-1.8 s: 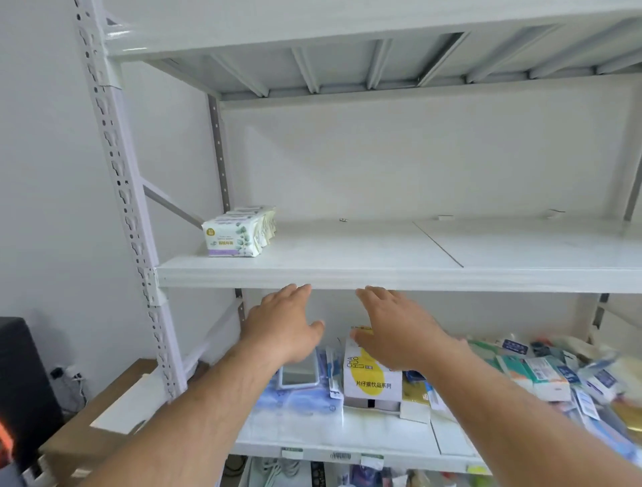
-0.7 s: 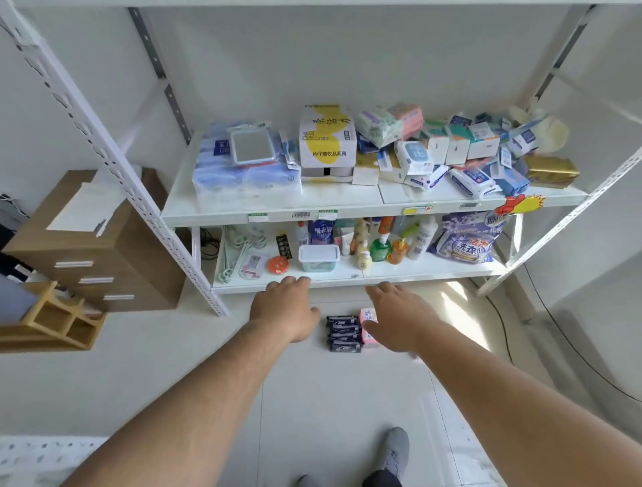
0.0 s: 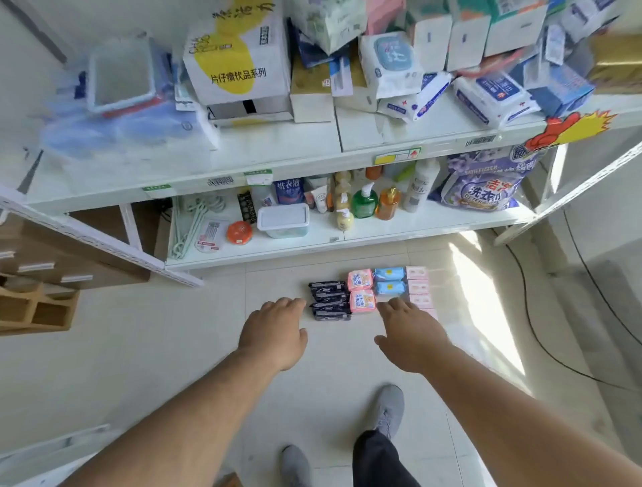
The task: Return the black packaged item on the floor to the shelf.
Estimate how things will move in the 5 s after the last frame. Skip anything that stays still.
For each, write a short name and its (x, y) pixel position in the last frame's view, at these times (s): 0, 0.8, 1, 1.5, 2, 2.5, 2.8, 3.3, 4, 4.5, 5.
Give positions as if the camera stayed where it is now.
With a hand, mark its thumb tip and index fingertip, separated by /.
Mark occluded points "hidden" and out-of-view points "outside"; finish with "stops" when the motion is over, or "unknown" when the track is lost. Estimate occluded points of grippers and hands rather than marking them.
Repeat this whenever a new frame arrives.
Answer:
black sanitary pad pack: (332, 315) (332, 315) (332, 315) (328, 320) (330, 329) (319, 243) (220, 142) hidden hidden hidden hidden
black sanitary pad pack: (330, 306) (330, 306) (330, 306) (331, 305) (327, 305) (284, 215) (112, 127) hidden hidden hidden hidden
left hand: (304, 324)/(304, 296) (309, 308)/(308, 299) (313, 308)/(312, 302) (316, 307)/(317, 303) (309, 303)/(308, 307) (238, 212)/(243, 222) (14, 108)/(41, 128) unknown
right hand: (375, 333)/(380, 308) (349, 321)/(352, 313) (344, 318)/(346, 313) (350, 322)/(346, 319) (363, 334)/(356, 331) (361, 223)/(360, 230) (282, 49)/(300, 81) unknown

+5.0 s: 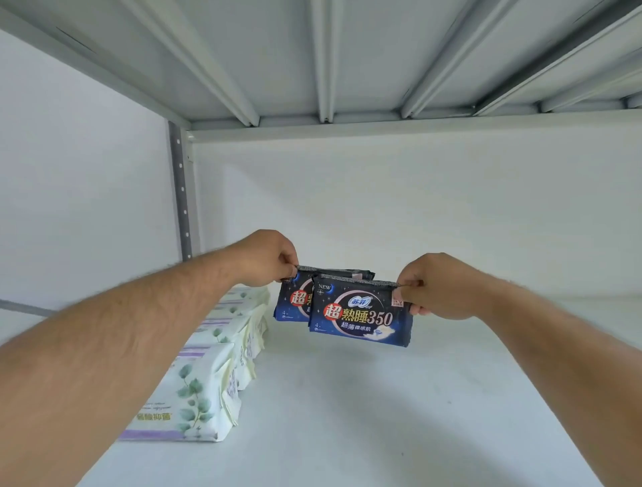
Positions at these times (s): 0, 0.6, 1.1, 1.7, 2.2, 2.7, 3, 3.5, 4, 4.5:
black sanitary pad pack: (361, 311) (336, 320) (316, 317) (306, 317) (303, 317) (311, 323) stops
black sanitary pad pack: (301, 294) (289, 304) (275, 309) (303, 289) (302, 289) (316, 294) (316, 294) (316, 294) (316, 294) hidden
left hand: (295, 270)/(295, 272) (288, 286)/(287, 287) (271, 288)/(279, 289) (262, 285)/(281, 290) (260, 283)/(278, 287) (287, 272)/(292, 254) (341, 312)/(335, 275) outside/(484, 414) unknown
right hand: (400, 293)/(409, 306) (367, 298)/(374, 311) (345, 295)/(354, 306) (331, 294)/(338, 301) (330, 296)/(337, 295) (351, 285)/(359, 278) (386, 334)/(392, 297) outside/(585, 452) unknown

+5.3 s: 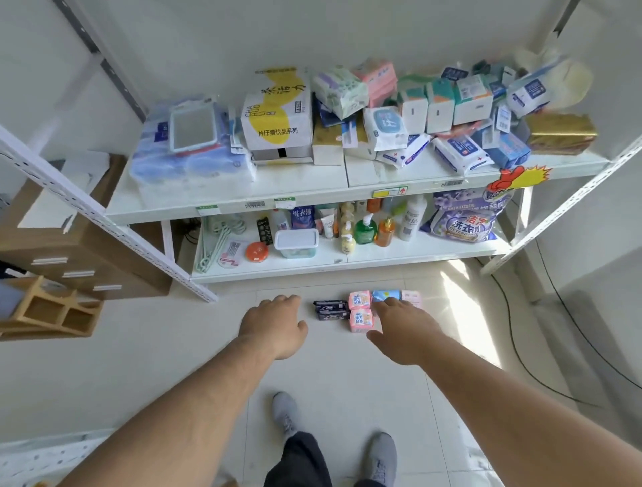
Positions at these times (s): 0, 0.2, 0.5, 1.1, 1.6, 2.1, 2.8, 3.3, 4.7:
black sanitary pad pack: (333, 315) (333, 315) (333, 315) (333, 315) (333, 315) (331, 315) (320, 290) (284, 214) outside
black sanitary pad pack: (330, 305) (330, 305) (330, 305) (330, 305) (330, 305) (330, 305) (313, 272) (241, 194) outside
left hand: (303, 318)/(297, 295) (295, 302)/(293, 282) (279, 288)/(279, 276) (303, 300)/(302, 293) (312, 302)/(313, 295) (316, 304)/(318, 302) (293, 272)/(295, 275) (217, 202)/(222, 207) outside
right hand: (369, 328)/(374, 304) (356, 318)/(365, 303) (334, 307)/(342, 296) (344, 311)/(348, 306) (344, 313)/(345, 309) (349, 313)/(346, 312) (344, 283)/(340, 282) (312, 183)/(314, 190) outside

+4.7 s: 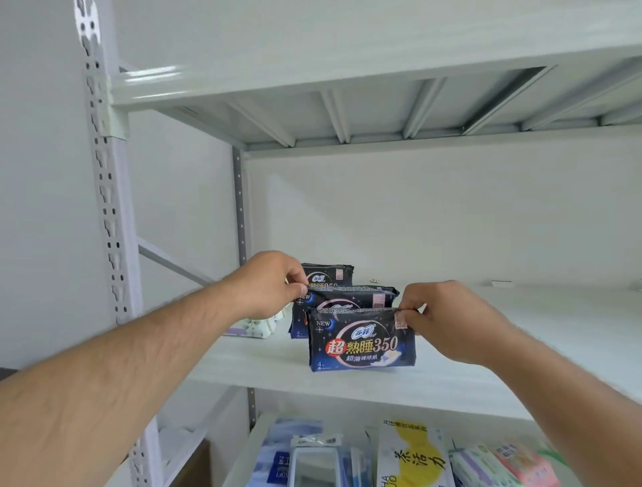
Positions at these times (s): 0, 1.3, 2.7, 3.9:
black sanitary pad pack: (362, 339) (319, 290) (308, 287) (308, 288)
black sanitary pad pack: (339, 302) (313, 272) stops
left hand: (306, 286)/(306, 291) (297, 273)/(298, 272) (289, 264)/(293, 266) (294, 272)/(296, 273)
right hand: (403, 309)/(409, 320) (353, 277)/(354, 284) (335, 277)/(342, 267) (334, 287)/(355, 270)

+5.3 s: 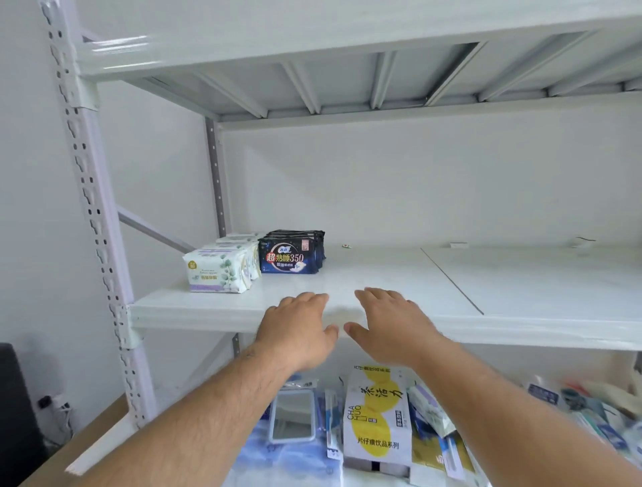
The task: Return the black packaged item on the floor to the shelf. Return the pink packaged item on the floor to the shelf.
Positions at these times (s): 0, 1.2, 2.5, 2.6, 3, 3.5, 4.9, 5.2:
left hand: (338, 320)/(327, 286) outside outside outside outside outside outside outside
right hand: (346, 318)/(357, 291) outside outside outside outside outside outside outside

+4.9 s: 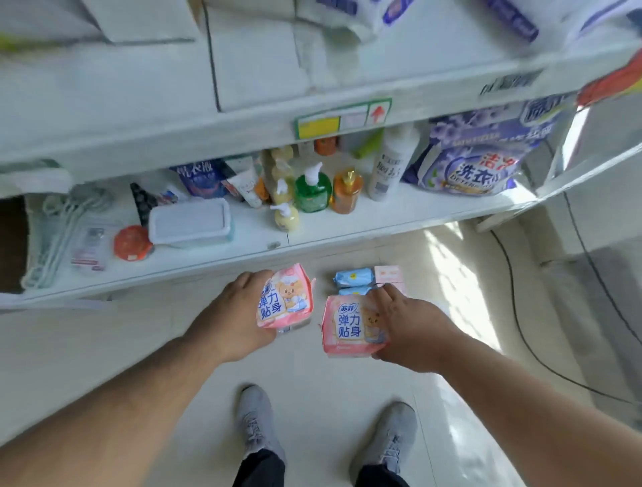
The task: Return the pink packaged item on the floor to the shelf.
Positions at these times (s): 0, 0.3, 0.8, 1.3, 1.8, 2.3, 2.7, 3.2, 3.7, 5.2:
pink pack with bear print: (354, 324) (458, 392) hidden hidden hidden hidden hidden hidden hidden hidden
pink pack with bear print: (285, 298) (141, 387) hidden hidden hidden hidden hidden hidden hidden hidden
left hand: (277, 331)/(273, 274) (152, 482)/(130, 252) unknown
right hand: (371, 348)/(370, 298) (502, 434)/(467, 252) unknown

